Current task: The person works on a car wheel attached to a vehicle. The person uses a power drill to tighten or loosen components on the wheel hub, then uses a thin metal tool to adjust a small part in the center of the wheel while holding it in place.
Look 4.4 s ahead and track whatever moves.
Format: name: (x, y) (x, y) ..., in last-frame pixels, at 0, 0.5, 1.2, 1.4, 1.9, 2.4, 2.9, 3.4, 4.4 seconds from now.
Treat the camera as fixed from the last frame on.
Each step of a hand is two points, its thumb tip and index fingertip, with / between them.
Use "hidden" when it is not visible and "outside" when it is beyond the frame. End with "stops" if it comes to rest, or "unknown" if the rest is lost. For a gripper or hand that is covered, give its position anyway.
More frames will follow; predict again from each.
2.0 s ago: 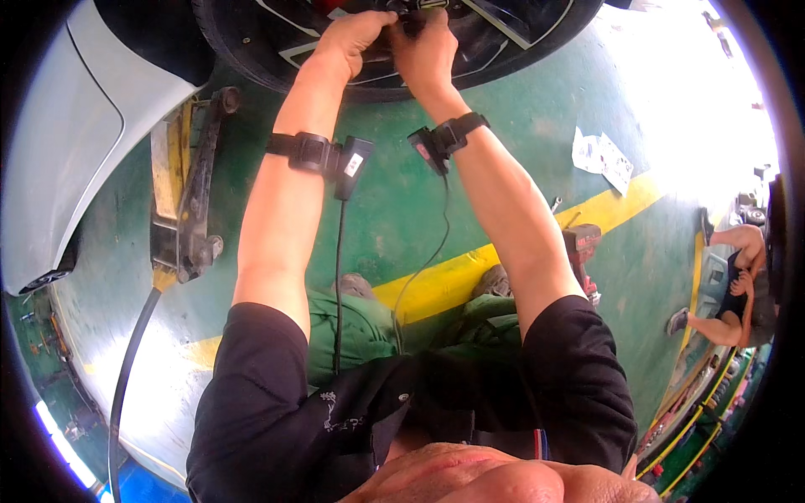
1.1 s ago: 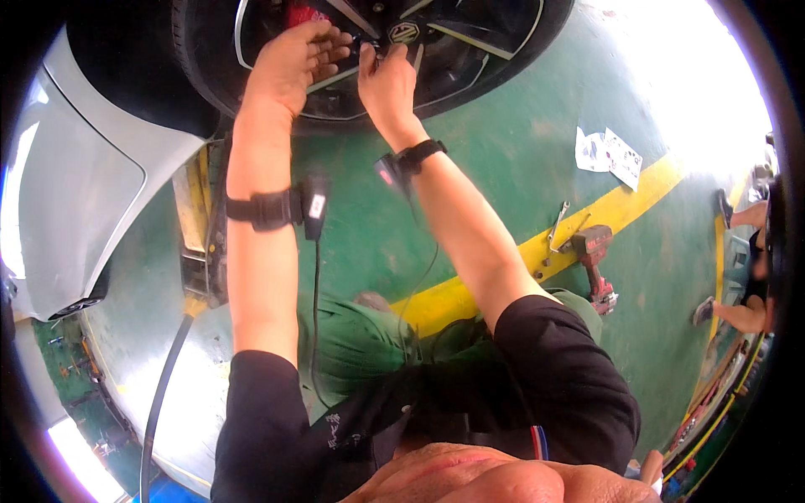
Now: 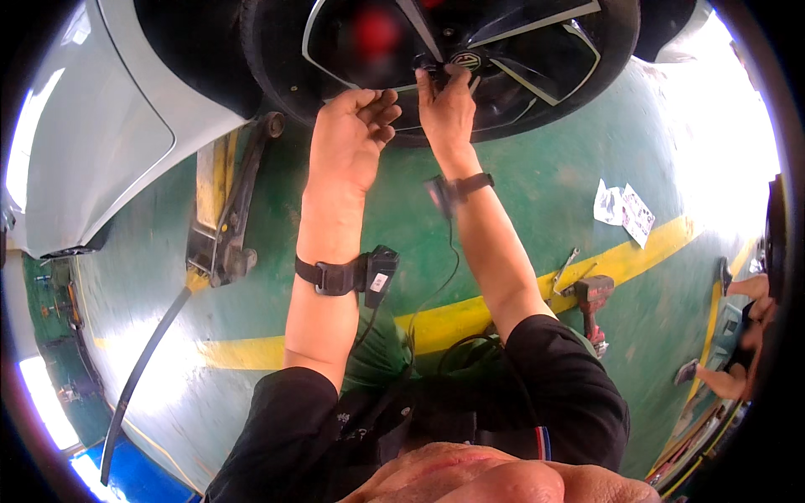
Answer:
black lug nut socket: (433, 70) (433, 70) (435, 69) (429, 69) (433, 67) (428, 68) (425, 72) (423, 70) (415, 71)
left hand: (367, 93)/(376, 93) (363, 91)/(373, 90) (367, 90)/(378, 93) (369, 91)/(377, 92) (373, 90)/(380, 94) (371, 92)/(379, 93) (366, 94)/(374, 93) (373, 89)/(389, 89) (367, 78)/(380, 72)
right hand: (423, 73)/(447, 72) (421, 67)/(444, 73) (421, 68)/(446, 70) (418, 68)/(443, 72) (420, 67)/(445, 71) (418, 70)/(444, 70) (414, 71)/(441, 73) (416, 77)/(437, 80) (409, 81)/(435, 80)

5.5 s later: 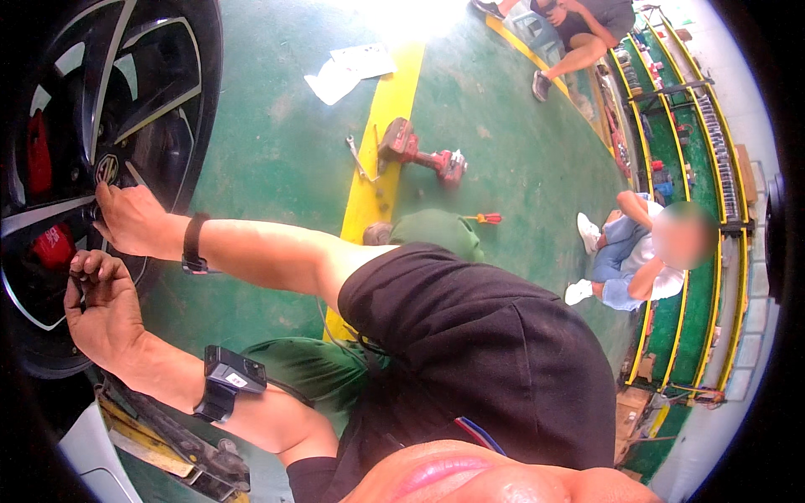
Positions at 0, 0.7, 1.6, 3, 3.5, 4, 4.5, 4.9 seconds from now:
red cordless impact wrench: (421, 153) (421, 153) (421, 153) (421, 153) (421, 153) (410, 149) (406, 103) (206, 76)
black lug nut socket: (94, 213) (92, 211) hidden (78, 231) (101, 187) (132, 200) (141, 190) (109, 194)
left hand: (75, 278)/(77, 263) (76, 278)/(77, 263) (82, 265)/(86, 249) (72, 227)/(81, 200) (95, 195)/(106, 180) (113, 192)/(124, 180) (119, 189)/(131, 172) (84, 202)/(94, 185)
right hand: (98, 226)/(108, 197) (99, 225)/(109, 204) (100, 209)/(118, 198) (394, 94)/(401, 102) (407, 152)/(402, 158) (414, 142)/(407, 149) (411, 89)/(403, 90) (199, 105)/(180, 91)

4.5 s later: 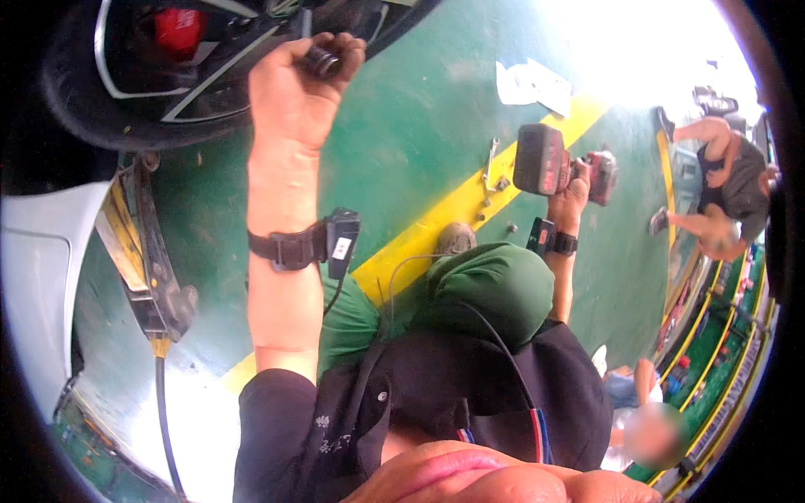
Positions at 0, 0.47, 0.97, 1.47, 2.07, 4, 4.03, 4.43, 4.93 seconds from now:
red cordless impact wrench: (566, 167) (490, 39) outside (299, 58) (274, 109) (304, 27) (308, 24) stops
black lug nut socket: (322, 62) (292, 41) (236, 57) (210, 70) hidden hidden hidden hidden hidden
left hand: (300, 43)/(324, 39) (259, 28)/(282, 21) (213, 43)/(236, 29) (212, 57)/(233, 38) (193, 70)/(224, 56) (264, 3)/outside outside outside outside
right hand: (579, 161)/(573, 156) (463, 55)/(445, 21) (349, 73)/(340, 49) (306, 122)/(306, 90) (304, 145)/(298, 128) (313, 46)/(328, 24) (315, 44)/(328, 23) (324, 53)/(334, 24) (311, 51)/(324, 18)

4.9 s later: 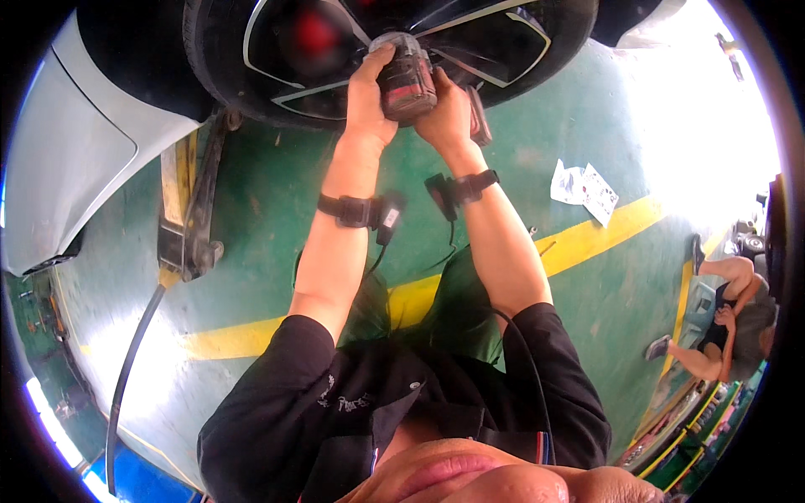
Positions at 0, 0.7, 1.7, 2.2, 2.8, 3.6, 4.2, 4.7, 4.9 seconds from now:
red cordless impact wrench: (413, 84) (408, 84) (412, 123) (410, 117) (414, 116) stops
left hand: (387, 49)/(400, 46) (374, 49)/(397, 43) (387, 92)/(409, 88) (392, 91)/(404, 87) (397, 88)/(405, 87) (395, 85)/(402, 81) (399, 82)/(398, 77) (401, 85)/(401, 78) (392, 86)/(404, 80)
right hand: (403, 101)/(420, 77) (405, 99)/(416, 79) (411, 141)/(422, 121) (414, 128)/(425, 111) (412, 125)/(428, 110) (412, 122)/(424, 108) (402, 124)/(419, 107) (415, 121)/(430, 109) (424, 118)/(431, 104)

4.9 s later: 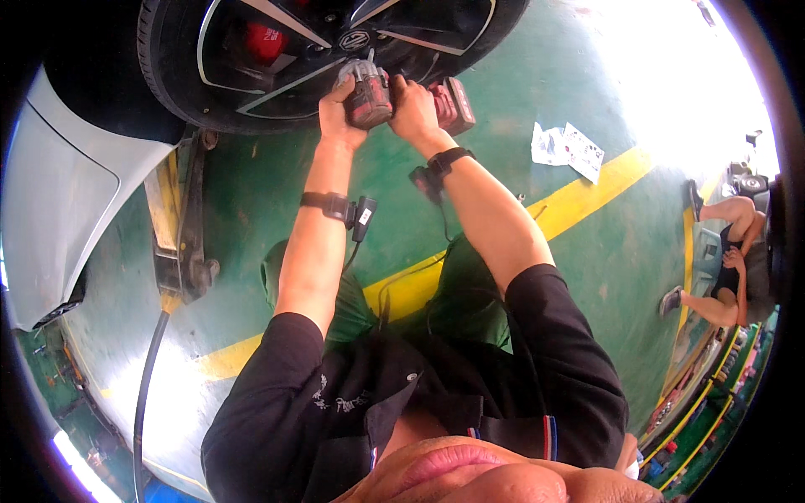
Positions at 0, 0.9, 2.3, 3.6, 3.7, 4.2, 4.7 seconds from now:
red cordless impact wrench: (376, 97) (402, 87) (396, 77) (392, 66) (389, 65) (385, 66) (379, 58)
left hand: (352, 75)/(364, 68) (389, 64)/(379, 54) (402, 66)/(365, 56) (397, 60)/(373, 41) (399, 61)/(373, 43) (380, 56)/(372, 48) (385, 53)/(363, 55)
right hand: (391, 102)/(395, 88) (408, 101)/(414, 83) (409, 75)/(395, 73) (394, 87)/(405, 63) (391, 86)/(399, 61) (378, 84)/(393, 66) (365, 88)/(372, 63)

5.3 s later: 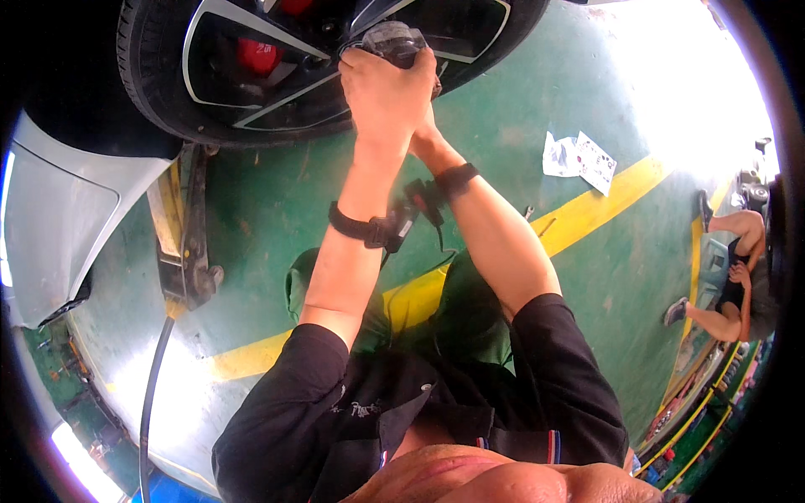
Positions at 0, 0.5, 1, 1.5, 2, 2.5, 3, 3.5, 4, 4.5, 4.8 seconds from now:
red cordless impact wrench: (400, 53) (404, 60) (399, 60) (407, 76) (358, 124) (360, 109) (354, 100) (358, 104) stops
left hand: (429, 53)/(364, 57) (405, 51)/(377, 57) (404, 49)/(375, 57) (404, 65)/(376, 40) (344, 121)/(325, 92) (337, 100)/(343, 87) (354, 100)/(348, 93) (346, 91)/(353, 83) (340, 89)/(345, 80) stops
right hand: (374, 100)/(389, 72) (391, 87)/(401, 71) (397, 82)/(399, 65) (420, 86)/(428, 58) (366, 142)/(371, 105) (377, 122)/(381, 90) (342, 141)/(354, 112) (356, 126)/(369, 101) (360, 125)/(375, 96) stops

